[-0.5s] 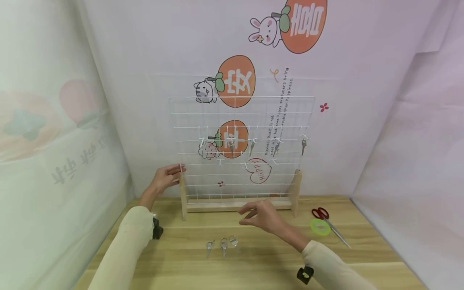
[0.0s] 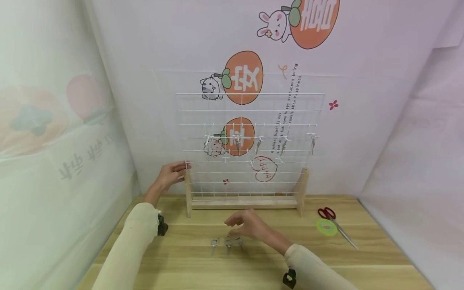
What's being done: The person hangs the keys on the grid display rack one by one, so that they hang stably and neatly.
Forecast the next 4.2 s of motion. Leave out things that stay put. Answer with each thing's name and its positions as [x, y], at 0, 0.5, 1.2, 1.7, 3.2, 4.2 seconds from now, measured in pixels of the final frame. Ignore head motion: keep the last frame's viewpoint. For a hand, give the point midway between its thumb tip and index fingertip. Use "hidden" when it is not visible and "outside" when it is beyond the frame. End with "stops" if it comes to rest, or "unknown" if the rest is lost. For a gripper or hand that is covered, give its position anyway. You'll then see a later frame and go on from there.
silver key on a ring: [215, 244] [215, 244] [213, 244] [217, 227] [225, 169] [226, 168]
right hand: [232, 229] [225, 235] [219, 240] [220, 222] [231, 163] [234, 183]

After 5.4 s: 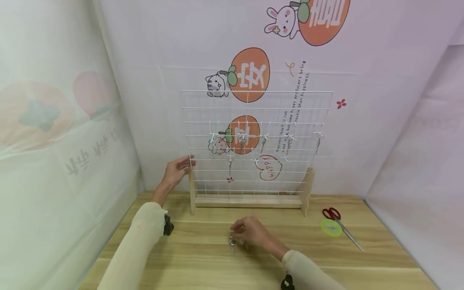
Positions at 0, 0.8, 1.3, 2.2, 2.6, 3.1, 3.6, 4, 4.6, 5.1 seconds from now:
silver key on a ring: [232, 242] [232, 242] [232, 237] [243, 221] [248, 205] [256, 183] [257, 174] [256, 172] stops
right hand: [236, 234] [235, 237] [236, 232] [247, 214] [254, 198] [262, 176] [262, 168] [264, 165] [266, 181] [262, 206]

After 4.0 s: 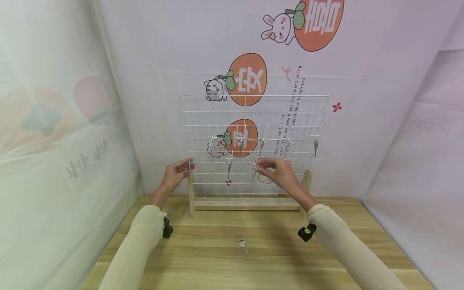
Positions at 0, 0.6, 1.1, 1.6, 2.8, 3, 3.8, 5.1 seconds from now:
silver key on a ring: [243, 243] [243, 243] [243, 243] [243, 243] [246, 245] [248, 244] [273, 219] [289, 174]
right hand: [262, 168] [264, 183] [260, 207] [252, 225] [248, 238] [252, 235] [278, 213] [295, 166]

